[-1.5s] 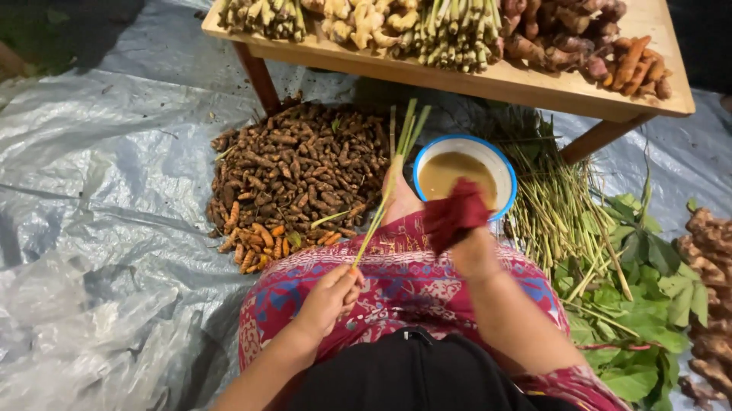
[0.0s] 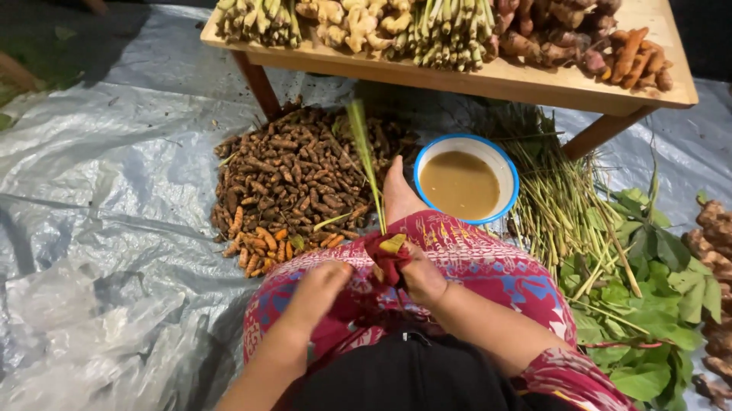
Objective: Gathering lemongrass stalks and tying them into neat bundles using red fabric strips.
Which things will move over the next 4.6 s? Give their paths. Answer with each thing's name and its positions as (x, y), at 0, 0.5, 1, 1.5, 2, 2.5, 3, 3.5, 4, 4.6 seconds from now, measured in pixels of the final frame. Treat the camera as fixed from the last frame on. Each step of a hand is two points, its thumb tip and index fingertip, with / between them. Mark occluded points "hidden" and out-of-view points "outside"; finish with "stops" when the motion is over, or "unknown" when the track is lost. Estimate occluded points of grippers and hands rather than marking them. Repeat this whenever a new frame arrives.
dark red cloth: (388, 257) (382, 287) (372, 286) (390, 291) (375, 284) (387, 293) (368, 288) (376, 277) (393, 252) (412, 245)
lemongrass stalk with three leaves: (373, 185) (281, 211) (282, 210) (280, 227) (281, 202) (274, 207) (294, 188) (322, 168) (355, 177) (414, 240)
left hand: (349, 271)/(352, 273) (296, 205)/(322, 230) (298, 210)/(323, 230) (264, 208)/(293, 223) (311, 217)/(326, 219) (289, 209)/(308, 218) (326, 218)/(345, 229) (334, 204)/(337, 193) (351, 245)/(363, 253) (372, 300)/(379, 310)
right hand: (386, 239)/(396, 277) (373, 278)/(384, 294) (370, 293)/(368, 295) (386, 297)/(384, 290) (379, 295)/(370, 278) (377, 298)/(379, 293) (359, 288)/(359, 286) (373, 276)/(375, 277) (406, 248)/(397, 234) (423, 221)/(408, 221)

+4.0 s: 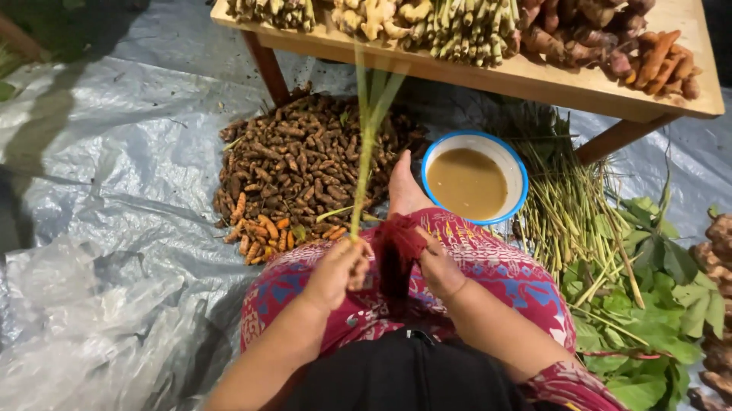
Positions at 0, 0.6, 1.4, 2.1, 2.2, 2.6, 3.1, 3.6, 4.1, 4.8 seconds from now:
dark red cloth: (398, 249) (419, 244) (407, 266) (391, 317) (400, 324) (410, 317) (401, 323) (407, 280) (479, 255) (395, 312)
lemongrass stalk with three leaves: (364, 171) (421, 239) (404, 205) (330, 235) (311, 240) (335, 212) (271, 223) (434, 239) (444, 272) (284, 235)
left hand: (357, 241)/(369, 249) (375, 297)/(382, 307) (376, 284)/(383, 293) (375, 272)/(408, 272) (355, 267)/(390, 266) (377, 277)/(400, 290) (324, 262)/(335, 266) (398, 296)/(401, 289) (370, 321)/(376, 320) (361, 277)/(367, 279)
right hand: (412, 246)/(404, 231) (431, 220)/(417, 219) (413, 262)/(403, 252) (394, 317)/(384, 318) (399, 324)/(384, 319) (414, 316)/(396, 308) (403, 329)/(395, 330) (420, 282)/(413, 258) (517, 223)/(505, 220) (387, 308)/(391, 312)

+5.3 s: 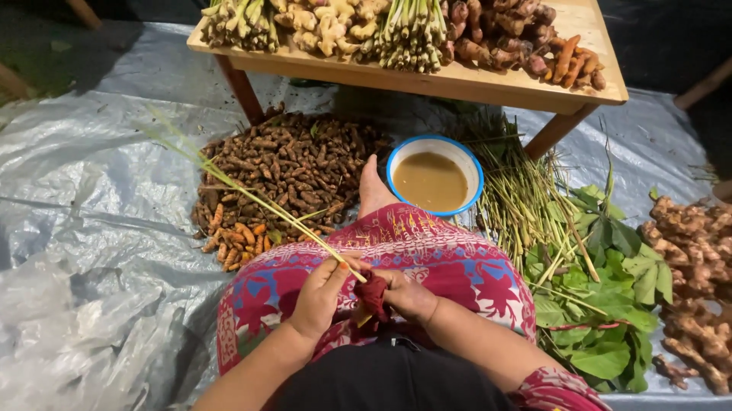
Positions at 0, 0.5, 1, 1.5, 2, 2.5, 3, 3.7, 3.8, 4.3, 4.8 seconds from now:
dark red cloth: (372, 298) (374, 260) (408, 237) (427, 251) (378, 277) (415, 213) (463, 59) (466, 72) (464, 76) (471, 95) (452, 81)
lemongrass stalk with three leaves: (274, 210) (391, 219) (398, 253) (286, 193) (326, 169) (417, 109) outside hidden hidden hidden hidden
left hand: (348, 263)/(361, 270) (368, 284)/(367, 296) (341, 317)/(338, 325) (311, 266)/(321, 266) (358, 226)/(366, 230) (355, 207)/(362, 197) (353, 215)/(362, 217) (354, 219)/(363, 223) stops
right hand: (367, 295)/(367, 294) (375, 260)/(367, 248) (429, 215)/(416, 207) (434, 218)/(421, 212) (384, 274)/(370, 263) (422, 200)/(410, 199) (475, 25)/(471, 31) (473, 45)/(457, 43) (468, 49)/(458, 42) (480, 63)/(468, 57) (456, 66)/(453, 43)

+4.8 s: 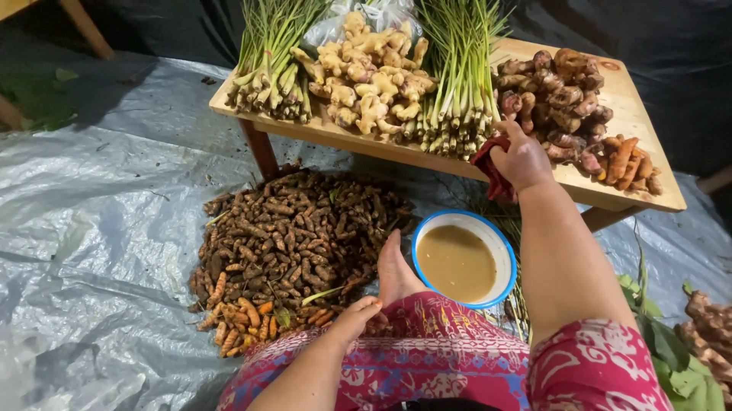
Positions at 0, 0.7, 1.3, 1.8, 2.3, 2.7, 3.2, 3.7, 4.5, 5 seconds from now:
dark red cloth: (493, 166) (379, 318) (360, 309) (364, 313) (366, 319) (369, 317) (372, 316) stops
left hand: (377, 304)/(387, 307) (371, 296)/(391, 322) (357, 298)/(358, 295) (362, 304)/(361, 301) (369, 309)/(361, 309) (369, 310)/(366, 306) (370, 309)/(368, 308) (373, 309)/(371, 310) (375, 313)/(370, 307) (379, 313)/(374, 307)
right hand: (499, 151)/(496, 127) (377, 325)/(381, 304) (543, 295)/(542, 292) (540, 365)/(534, 355) (573, 355)/(575, 350) (572, 349)/(573, 339) (568, 343)/(574, 348) (563, 327)/(573, 341) (546, 322)/(546, 320) (552, 328)/(551, 330)

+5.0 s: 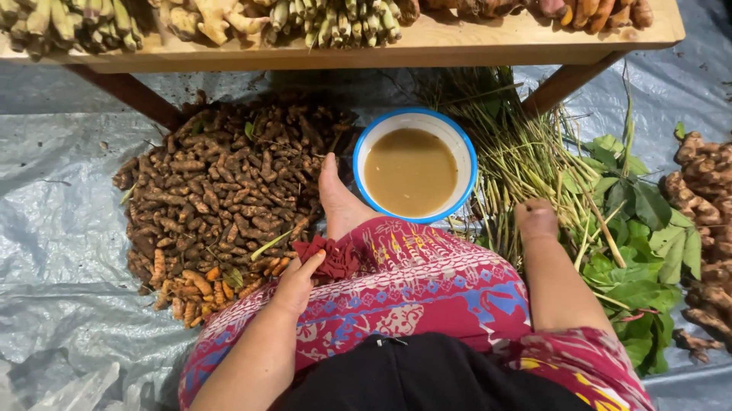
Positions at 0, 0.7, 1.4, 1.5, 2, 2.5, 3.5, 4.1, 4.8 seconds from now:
dark red cloth: (327, 255) (328, 256) (330, 256) (329, 256) (331, 257) (332, 256) (330, 254) (311, 243) (240, 236)
lemongrass stalk with wispy dry tip: hidden hidden hidden hidden hidden hidden (461, 215) (263, 196) (316, 184)
green lemongrass stalk with forked tip: hidden hidden hidden hidden hidden hidden (462, 223) (299, 185) (293, 157)
left hand: (328, 253)/(325, 245) (330, 252)/(326, 245) (329, 253)/(328, 248) (329, 253)/(328, 248) (330, 253)/(329, 251) (332, 252)/(330, 246) (334, 252)/(329, 244) (327, 244)/(324, 233) (260, 232)/(273, 247)
right hand: (522, 210)/(523, 211) (525, 206)/(525, 209) (493, 201)/(509, 201) (491, 206)/(507, 203) (494, 206)/(505, 201) (518, 211)/(519, 210) (465, 269)/(453, 273) (341, 290)/(341, 291) (363, 255)/(360, 256)

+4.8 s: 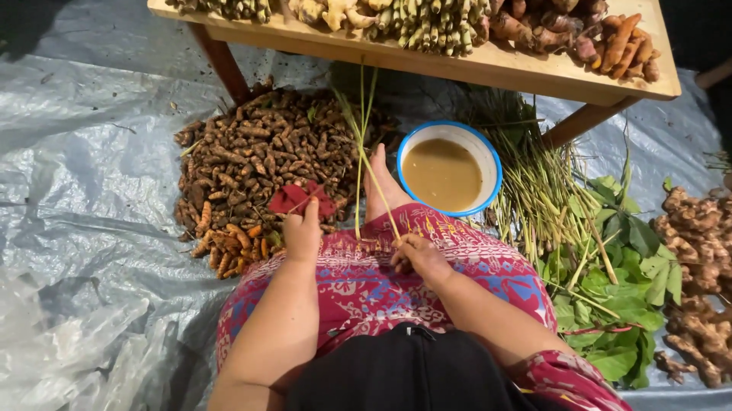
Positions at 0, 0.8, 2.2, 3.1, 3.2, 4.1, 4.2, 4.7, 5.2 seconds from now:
dark red cloth: (300, 200) (366, 230) (204, 213) (205, 212) (208, 213) (225, 210) (228, 209) (232, 208) (288, 213)
lemongrass stalk with wispy dry tip: (371, 171) (326, 191) (124, 235) (127, 231) (135, 230) (151, 217) (159, 213) (158, 195) (250, 166)
short pale green lemongrass scrap: (313, 218) (313, 218) hidden hidden hidden hidden (294, 238) (314, 196) (588, 132)
thin dry lemongrass strand: hidden (259, 178) (259, 178) (259, 178) (264, 184) (296, 230) (299, 234) (305, 202) (589, 118)
left hand: (320, 199)/(324, 217) (385, 226)/(374, 230) (199, 216)/(183, 208) (193, 213)/(188, 208) (199, 209)/(191, 206) (222, 216)/(210, 212) (231, 214)/(219, 209) (248, 211)/(237, 204) (287, 220)/(293, 216)
right hand: (400, 242)/(395, 243) (368, 273)/(375, 274) (299, 219)/(299, 215) (281, 237)/(251, 236) (266, 224)/(256, 218) (310, 227)/(318, 228) (321, 232)/(321, 233) (330, 215)/(332, 206) (586, 142)/(598, 124)

